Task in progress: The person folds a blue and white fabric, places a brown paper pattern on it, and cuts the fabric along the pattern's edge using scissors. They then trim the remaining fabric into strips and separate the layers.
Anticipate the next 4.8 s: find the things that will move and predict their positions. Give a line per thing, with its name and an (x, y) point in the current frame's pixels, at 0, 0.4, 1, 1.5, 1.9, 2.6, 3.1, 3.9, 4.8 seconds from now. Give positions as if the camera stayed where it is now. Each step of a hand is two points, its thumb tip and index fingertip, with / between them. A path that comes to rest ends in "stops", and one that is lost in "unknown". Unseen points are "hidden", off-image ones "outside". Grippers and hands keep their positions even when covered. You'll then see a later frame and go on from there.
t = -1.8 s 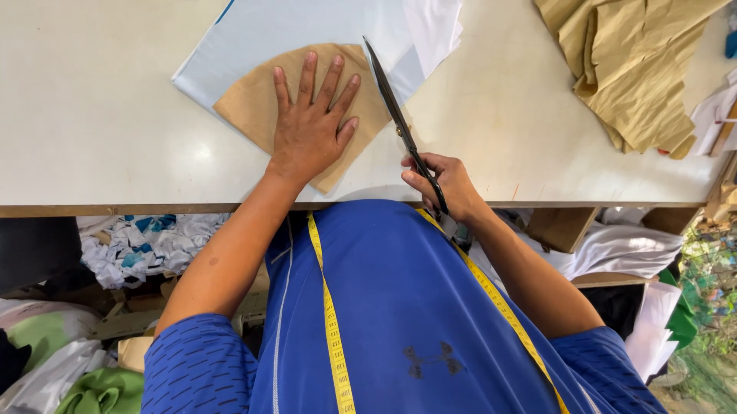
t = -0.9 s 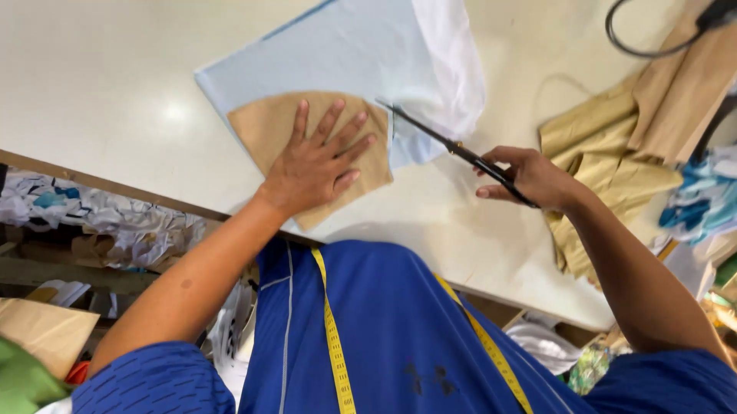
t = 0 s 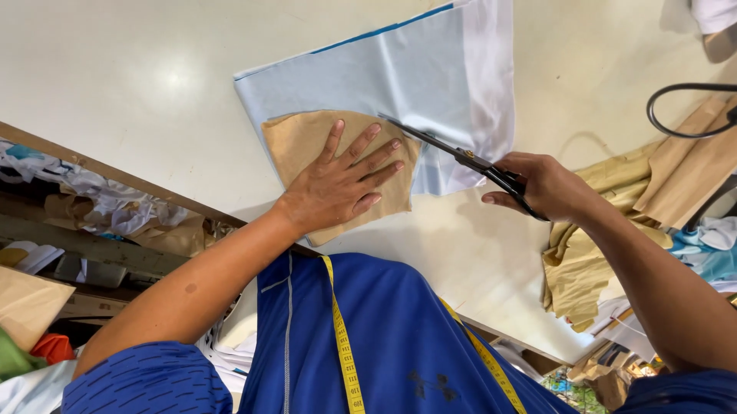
black tailor's scissors: (465, 158) (467, 147) (447, 127) (431, 118) (422, 110) (379, 100) (361, 100) (500, 239) (473, 293)
fan-shaped brown paper pattern: (342, 170) (342, 170) (342, 170) (342, 170) (342, 170) (342, 170) (342, 170) (177, 105) outside
blue and white fabric, trimmed to a strip: (391, 83) (391, 83) (391, 83) (391, 83) (391, 83) (391, 83) (391, 83) (391, 83) (437, 177)
left hand: (381, 196)/(406, 163) (380, 195)/(404, 159) (378, 195)/(397, 154) (374, 195)/(393, 156) (373, 196)/(391, 155) (372, 197)/(392, 157) (372, 202)/(394, 162) (242, 117)/(223, 59) (434, 238)/(415, 229)
right hand: (490, 199)/(491, 177) (493, 196)/(490, 164) (484, 172)/(478, 138) (469, 162)/(461, 125) (462, 153)/(453, 115) (426, 135)/(412, 95) (409, 133)/(394, 87) (484, 276)/(481, 269) (449, 324)/(458, 313)

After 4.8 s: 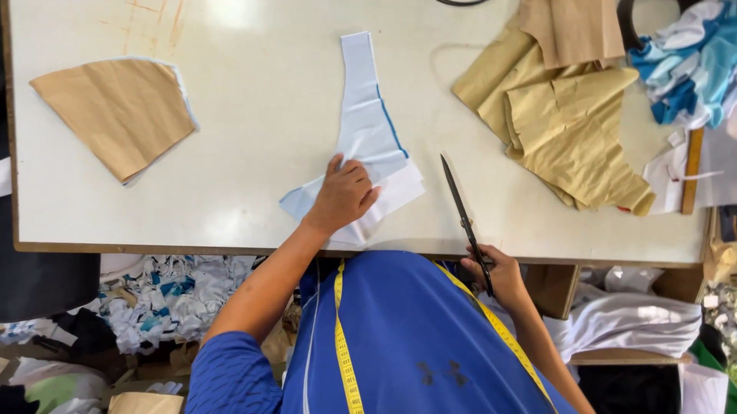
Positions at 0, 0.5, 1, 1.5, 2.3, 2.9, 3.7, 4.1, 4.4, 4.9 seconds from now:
black tailor's scissors: (466, 224) (461, 230) (423, 275) (406, 252) (386, 209) (379, 190) (366, 149) (360, 139) (367, 166) (406, 257)
blue and white fabric, trimmed to a strip: (366, 149) (364, 138) (363, 142) (363, 148) (357, 145) (356, 140) (352, 129) (354, 112) (361, 106) (369, 110)
left hand: (379, 189)/(364, 193) (372, 113)/(375, 87) (357, 208)/(361, 200) (353, 206)/(352, 206) (351, 208)/(349, 210) (349, 206)/(349, 210) (349, 212)/(351, 211) (348, 212)/(349, 210) (304, 200)/(302, 201) (360, 149)/(374, 145)
right hand: (461, 263)/(468, 251) (457, 264)/(460, 254) (427, 315)/(427, 307) (403, 287)/(408, 287) (382, 244)/(390, 248) (378, 221)/(385, 228) (367, 178)/(378, 190) (364, 169)/(376, 184) (377, 198)/(388, 206) (409, 293)/(410, 290)

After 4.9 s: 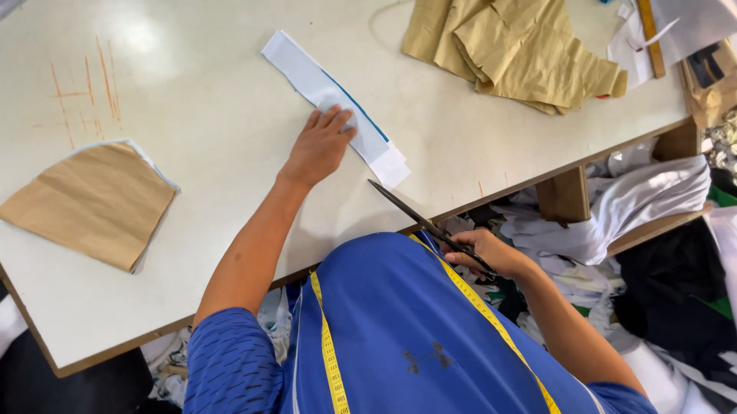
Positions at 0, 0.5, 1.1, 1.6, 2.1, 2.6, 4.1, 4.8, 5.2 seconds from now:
black tailor's scissors: (428, 225) (419, 215) (406, 208) (432, 156) (379, 169) stops
fan-shaped brown paper pattern: (97, 201) (97, 201) (97, 201) (97, 201) (97, 201) (97, 201) (97, 201) (97, 201) (178, 189)
blue and white fabric, trimmed to a strip: (334, 103) (318, 174) (313, 181) (294, 179) (300, 170) (331, 193) (292, 346) (251, 82) (251, 82)
pale blue fabric strip: hidden hidden hidden hidden hidden hidden (348, 186) (348, 186) (342, 136)
small white fabric scrap: hidden hidden (379, 152) (421, 132) (410, 131) stops
left hand: (340, 144)/(352, 134) (334, 197)/(337, 185) (328, 204)/(335, 195) (346, 206)/(333, 202) (322, 193)/(329, 201) (279, 193)/(282, 199) unknown
right hand: (444, 257)/(443, 253) (427, 250)/(429, 245) (413, 239)/(416, 239) (432, 196)/(449, 158) (351, 194)/(345, 171) (353, 184)/(361, 184) (552, 203)/(567, 227) (364, 136)/(363, 116) (371, 123)/(363, 112)

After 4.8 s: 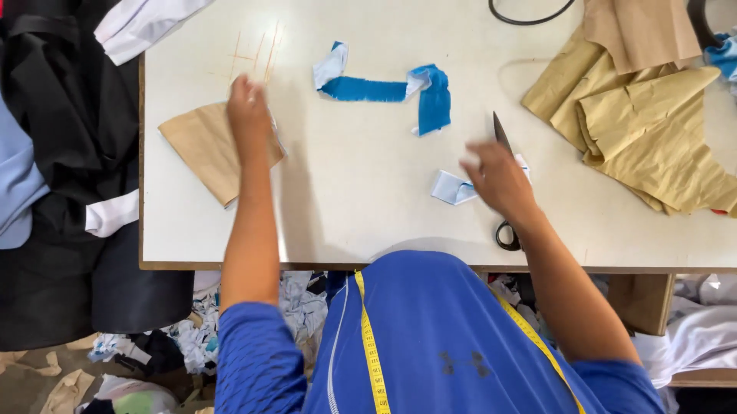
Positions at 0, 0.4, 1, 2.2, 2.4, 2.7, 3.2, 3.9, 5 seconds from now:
fan-shaped brown paper pattern: (217, 147) (288, 153) (545, 138) stops
blue and white fabric, trimmed to a strip: (382, 90) (382, 90) (382, 90) (381, 85) (372, 93) (359, 148) (384, 159) (404, 214) (384, 182)
fan-shaped light blue fabric piece: hidden hidden (323, 144) (348, 209) (300, 213) (314, 182) (395, 182) (372, 208) (362, 196)
pale blue fabric strip: (456, 187) (456, 151) (486, 67) stops
left hand: (263, 84)/(250, 74) (328, 181)/(321, 176) (305, 178)/(304, 179) (347, 212)/(344, 200) (293, 214)/(291, 203) (309, 190)/(308, 179) (378, 166)/(385, 147) (380, 193)/(388, 195) (380, 205)/(377, 220)
right hand: (463, 162)/(468, 145) (475, 152)/(471, 140) (422, 199)/(421, 180) (413, 111)/(418, 86) (390, 120)/(392, 92) (383, 207)/(381, 173) (428, 218)/(432, 199) (396, 215)/(390, 214) (404, 224)/(401, 209)

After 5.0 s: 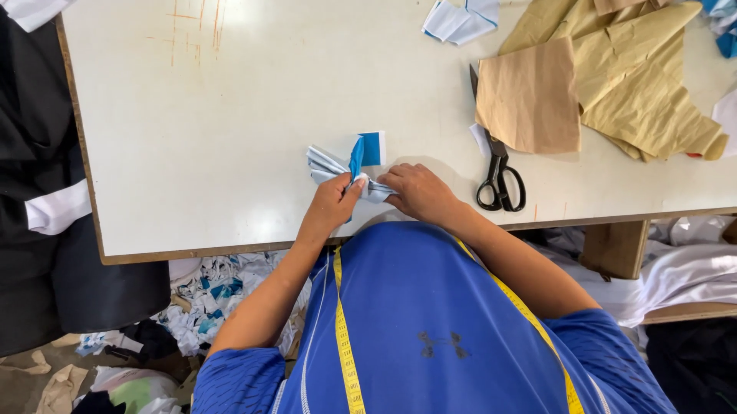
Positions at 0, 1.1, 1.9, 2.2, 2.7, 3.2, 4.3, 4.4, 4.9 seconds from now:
blue and white fabric, trimmed to a strip: (363, 155) (353, 163) (350, 194) (352, 188) (379, 183) (394, 172) (342, 157) stops
fan-shaped light blue fabric piece: (340, 173) (335, 171) (337, 177) (344, 190) (353, 192) (331, 168) stops
long white fabric bundle: (32, 10) (32, 10) (32, 10) (32, 10) (32, 10) (32, 10) (32, 10) (32, 10) outside
left hand: (360, 181)/(358, 197) (358, 171)/(356, 201) (343, 177)/(339, 200) (342, 177)/(339, 200) (351, 196)/(341, 188) (240, 234)/(220, 253) (158, 71)/(142, 56) (123, 29)/(100, 6) outside
right hand: (387, 198)/(382, 183) (367, 195)/(358, 186) (363, 196)/(367, 188) (363, 192)/(366, 186) (392, 170)/(388, 175) (510, 125)/(513, 132) (399, 181)/(405, 162) (400, 195)/(407, 178) (391, 193)/(403, 172)

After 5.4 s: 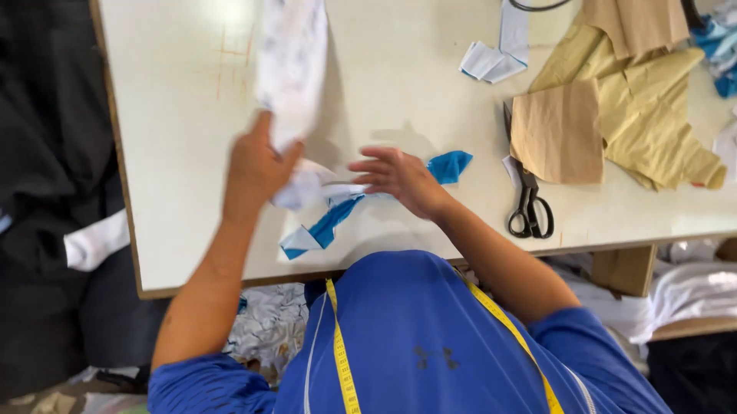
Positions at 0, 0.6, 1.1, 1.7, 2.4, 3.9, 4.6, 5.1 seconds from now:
blue and white fabric, trimmed to a strip: (343, 207) (343, 207) (419, 193) (424, 188) (378, 174) (383, 199) (381, 196) (382, 191)
long white fabric bundle: (290, 80) (377, 173) (384, 126) stops
left hand: (296, 143)/(281, 121) (378, 305)/(368, 303) (314, 230)/(308, 230) (389, 164)/(388, 147) (398, 176)/(402, 189) (261, 191)/(281, 208) (331, 164)/(318, 154) (364, 189)/(365, 199)
right hand: (395, 147)/(362, 155) (357, 82)/(361, 48) (452, 191)/(452, 183) (436, 180)/(435, 197) (411, 179)/(401, 150) (429, 198)/(427, 193) (434, 187)/(435, 174) (396, 183)/(398, 193)

